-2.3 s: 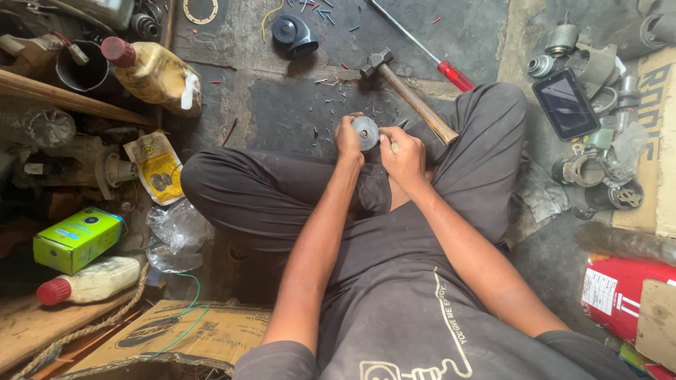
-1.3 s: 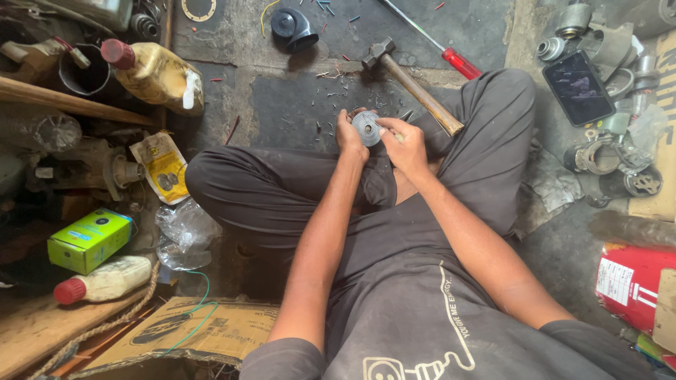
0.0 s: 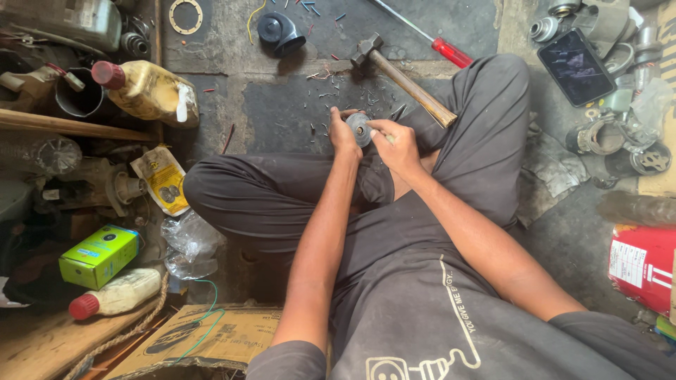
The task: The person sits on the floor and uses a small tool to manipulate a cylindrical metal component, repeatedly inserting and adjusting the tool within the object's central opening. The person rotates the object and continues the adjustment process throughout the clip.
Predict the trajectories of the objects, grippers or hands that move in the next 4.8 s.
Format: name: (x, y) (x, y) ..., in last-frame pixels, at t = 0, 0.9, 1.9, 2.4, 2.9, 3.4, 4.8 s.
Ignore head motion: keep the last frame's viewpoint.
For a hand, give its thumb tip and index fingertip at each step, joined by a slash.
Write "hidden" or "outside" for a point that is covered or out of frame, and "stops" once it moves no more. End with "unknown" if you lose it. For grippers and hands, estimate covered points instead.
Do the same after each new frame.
right hand: (374, 133)/(369, 123) (369, 132)/(365, 122) (364, 129)/(357, 121) (359, 131)/(354, 123) stops

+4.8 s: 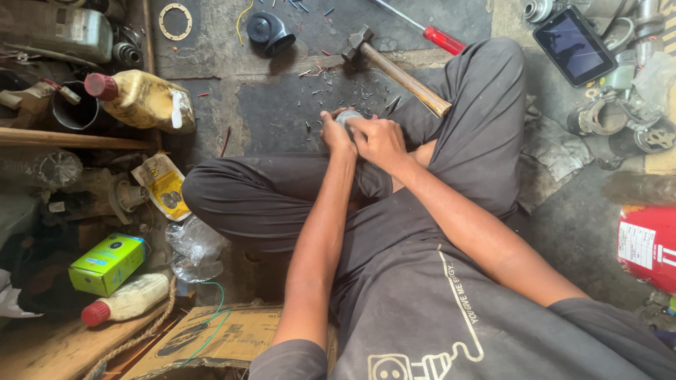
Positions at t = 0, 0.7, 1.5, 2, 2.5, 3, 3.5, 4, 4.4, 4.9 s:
round silver metal component: (349, 119) (351, 117) (352, 117) (355, 114) (362, 103) (357, 107) (357, 108) (357, 107) (353, 108) (360, 102)
small thin screwdriver: hidden hidden (368, 101) (372, 112) (364, 102) (356, 92) (357, 93) (356, 92) (354, 96) (362, 86)
left hand: (321, 114)/(343, 110) (316, 111)/(345, 106) (331, 103)/(341, 99) (344, 95)/(342, 98) (339, 92)/(349, 78) (342, 89)/(346, 96) (335, 88)/(344, 95) (339, 89)/(346, 94) (333, 87)/(343, 97) (350, 91)/(351, 83)
right hand: (354, 127)/(347, 121) (354, 126)/(350, 117) (370, 104)/(367, 93) (360, 118)/(358, 96) (369, 105)/(365, 89) (359, 115)/(356, 94) (359, 116)/(359, 94) (358, 115)/(356, 96) (355, 119)/(352, 99) (362, 106)/(361, 90)

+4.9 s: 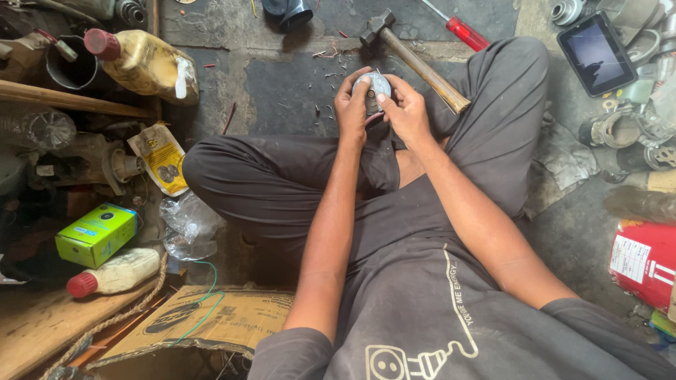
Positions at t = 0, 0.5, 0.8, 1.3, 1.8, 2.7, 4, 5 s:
round silver metal component: (375, 91) (371, 97) (371, 98) (373, 93) (370, 95) (373, 95) (375, 93) (358, 50)
small thin screwdriver: (379, 75) (379, 76) (379, 76) (385, 72) (381, 73) (381, 74) (382, 72) (399, 83)
left hand: (366, 79)/(368, 70) (359, 83)/(364, 77) (359, 83)/(364, 78) (360, 82)/(367, 71) (357, 83)/(363, 74) (357, 81)/(366, 72) (355, 82)/(373, 70) (360, 64)/(348, 39)
right hand: (378, 96)/(378, 79) (377, 102)/(378, 81) (376, 102)/(377, 82) (380, 96)/(381, 76) (377, 100)/(377, 79) (379, 99)/(380, 80) (381, 95)/(381, 78) (399, 88)/(407, 59)

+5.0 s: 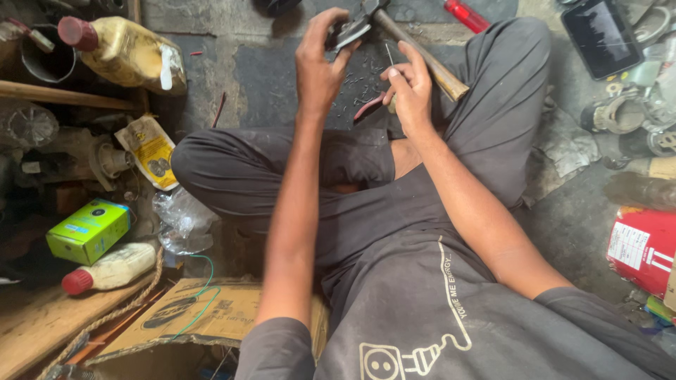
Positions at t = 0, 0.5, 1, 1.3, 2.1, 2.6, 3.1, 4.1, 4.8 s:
round silver metal component: (350, 34) (343, 53) (362, 40) (357, 41) (343, 56) (326, 69) (331, 71) (344, 78) (351, 85)
small thin screwdriver: (393, 69) (390, 69) (383, 71) (382, 71) (375, 73) (372, 77) (366, 77) (371, 83) (370, 84)
left hand: (352, 48)/(339, 23) (349, 63)/(341, 34) (348, 56)/(351, 31) (342, 56)/(345, 30) (334, 64)/(341, 39) (305, 62)/(326, 61) (328, 57)/(327, 58) (348, 77)/(339, 54) (356, 85)/(351, 63)
right hand: (393, 74)/(401, 44) (390, 75)/(398, 47) (382, 77)/(387, 51) (381, 77)/(386, 52) (378, 80)/(376, 64) (371, 83)/(369, 65) (369, 82)/(366, 70) (374, 87)/(372, 76) (371, 87)/(368, 78)

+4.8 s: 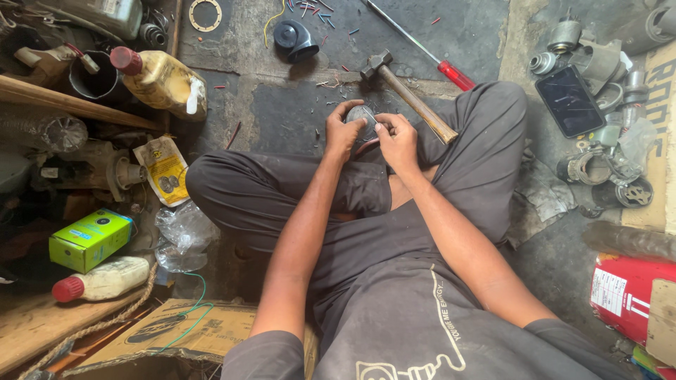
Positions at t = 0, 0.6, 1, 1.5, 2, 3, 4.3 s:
small thin screwdriver: (377, 122) (376, 121) (374, 121) (369, 124) (362, 125) (383, 138) (382, 131)
left hand: (365, 122)/(361, 103) (369, 119)/(353, 99) (365, 122)/(349, 100) (366, 124)/(348, 100) (364, 127)/(352, 101) (364, 133)/(355, 98) (381, 134)/(358, 104)
right hand: (378, 125)/(376, 117) (379, 126)/(375, 112) (378, 127)/(374, 115) (374, 129)/(370, 118) (368, 131)/(362, 123) (380, 124)/(377, 115) (386, 133)/(383, 129)

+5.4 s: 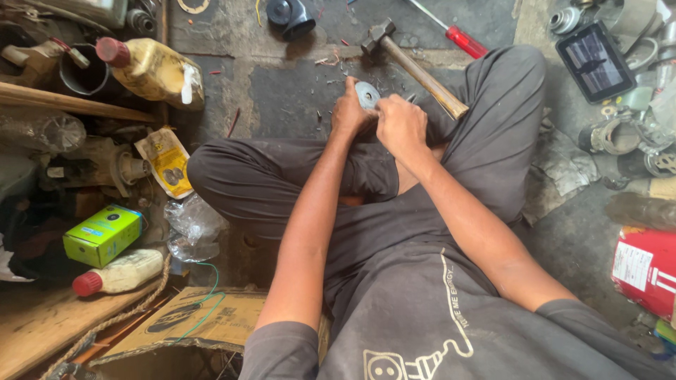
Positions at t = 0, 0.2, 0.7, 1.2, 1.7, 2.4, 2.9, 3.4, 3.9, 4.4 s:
small thin screwdriver: (375, 112) (376, 113) (376, 105) (375, 109) (374, 106) (370, 98) stops
left hand: (379, 111)/(356, 82) (380, 112)/(356, 83) (379, 109)/(355, 83) (379, 108)/(355, 81) (379, 105)/(354, 82) (378, 103)/(354, 81) (379, 103)/(354, 82) (378, 97)/(353, 81) (378, 100)/(355, 79) (380, 105)/(354, 81)
right hand: (382, 111)/(379, 111) (380, 112)/(377, 110) (380, 107)/(376, 104) (378, 110)/(374, 106) (378, 104)/(373, 102) (376, 104)/(373, 101) (378, 93)/(372, 88) (376, 92)/(372, 90) stops

